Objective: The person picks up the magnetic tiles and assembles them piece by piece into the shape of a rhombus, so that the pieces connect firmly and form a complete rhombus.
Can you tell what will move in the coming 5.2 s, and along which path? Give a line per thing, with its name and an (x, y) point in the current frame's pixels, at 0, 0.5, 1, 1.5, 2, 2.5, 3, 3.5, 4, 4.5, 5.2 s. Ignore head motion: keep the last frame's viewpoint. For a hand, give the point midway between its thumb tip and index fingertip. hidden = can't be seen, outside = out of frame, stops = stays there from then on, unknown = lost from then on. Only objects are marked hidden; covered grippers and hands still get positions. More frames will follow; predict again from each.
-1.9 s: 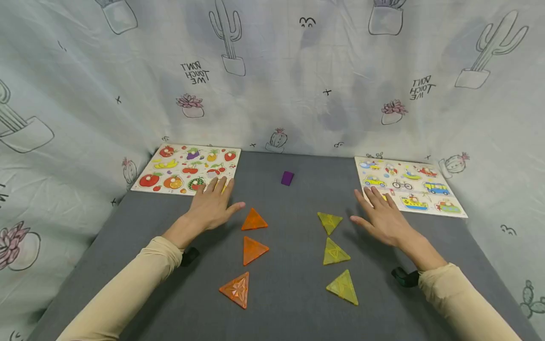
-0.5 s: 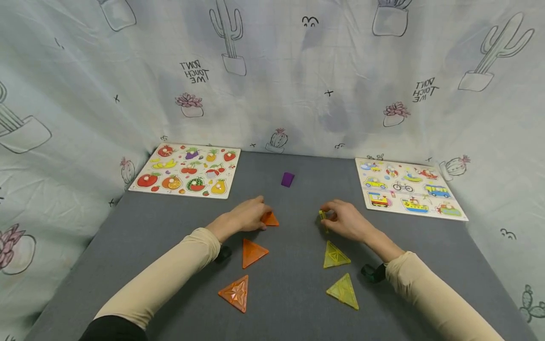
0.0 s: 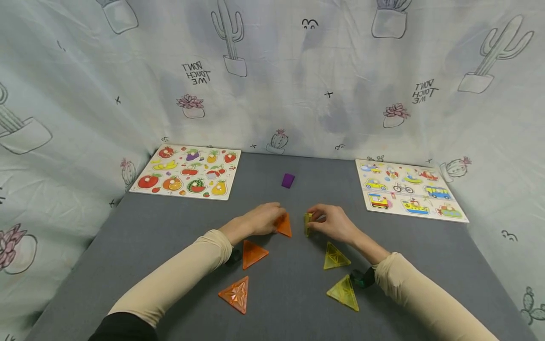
orange triangular magnetic tile: (284, 225) (292, 228) (296, 229) (296, 230) (288, 227) (272, 222) (269, 222) (265, 221) (260, 220) (257, 224) (271, 232)
orange triangular magnetic tile: (253, 253) (253, 253) (253, 253) (253, 253) (253, 253) (253, 253) (253, 253) (253, 253) (274, 241) (276, 234) (278, 224)
yellow triangular magnetic tile: (307, 224) (305, 226) (305, 222) (304, 222) (320, 217) (324, 219) (324, 220) (330, 221) stops
left hand: (280, 227) (287, 226) (295, 229) (289, 234) (281, 230) (266, 226) (263, 226) (260, 225) (254, 224) (252, 228) (266, 235)
right hand: (304, 221) (302, 222) (297, 222) (298, 223) (319, 216) (323, 225) (323, 227) (269, 252) (274, 248) (280, 238) (272, 226)

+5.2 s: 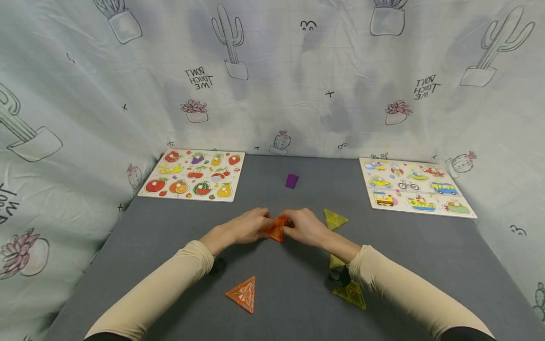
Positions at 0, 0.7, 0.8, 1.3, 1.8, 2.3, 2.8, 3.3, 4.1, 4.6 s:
orange triangular magnetic tile: (275, 231) (272, 229) (272, 229) (275, 231) (276, 235) (274, 235) (275, 236) (268, 234) (259, 228) (259, 228)
orange triangular magnetic tile: (282, 223) (284, 226) (284, 226) (287, 226) (287, 229) (284, 227) (280, 227) (274, 227) (265, 221) (265, 221)
orange triangular magnetic tile: (244, 294) (246, 293) (247, 293) (242, 248) (253, 222) (264, 222) (272, 226) (266, 227) (257, 220) (257, 220)
left hand: (271, 234) (245, 298) (245, 296) (237, 248) (246, 227) (257, 226) (267, 233) (269, 221) (313, 239) (327, 250)
right hand: (277, 225) (279, 224) (279, 224) (283, 224) (282, 228) (278, 227) (277, 226) (270, 220) (329, 217) (338, 221)

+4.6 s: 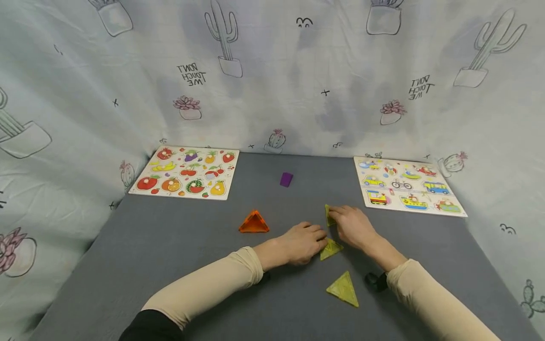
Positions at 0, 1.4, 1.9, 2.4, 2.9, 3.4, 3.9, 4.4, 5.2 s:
yellow triangular magnetic tile: (329, 216) (332, 226) (333, 225) (342, 222) (339, 228) (335, 228) (330, 228) (329, 230) (326, 232)
yellow triangular magnetic tile: (330, 249) (325, 230) (323, 229) (332, 226) (329, 233) (327, 233) (322, 235) (323, 236) (318, 237)
yellow triangular magnetic tile: (343, 289) (343, 289) (347, 288) (309, 245) (311, 234) (313, 232) stops
left hand: (321, 248) (315, 233) (332, 295) (302, 251) (305, 230) (303, 230) (318, 221) (289, 209) (258, 218)
right hand: (332, 219) (328, 222) (331, 220) (339, 215) (333, 221) (333, 230) (326, 228) (320, 226) (320, 228)

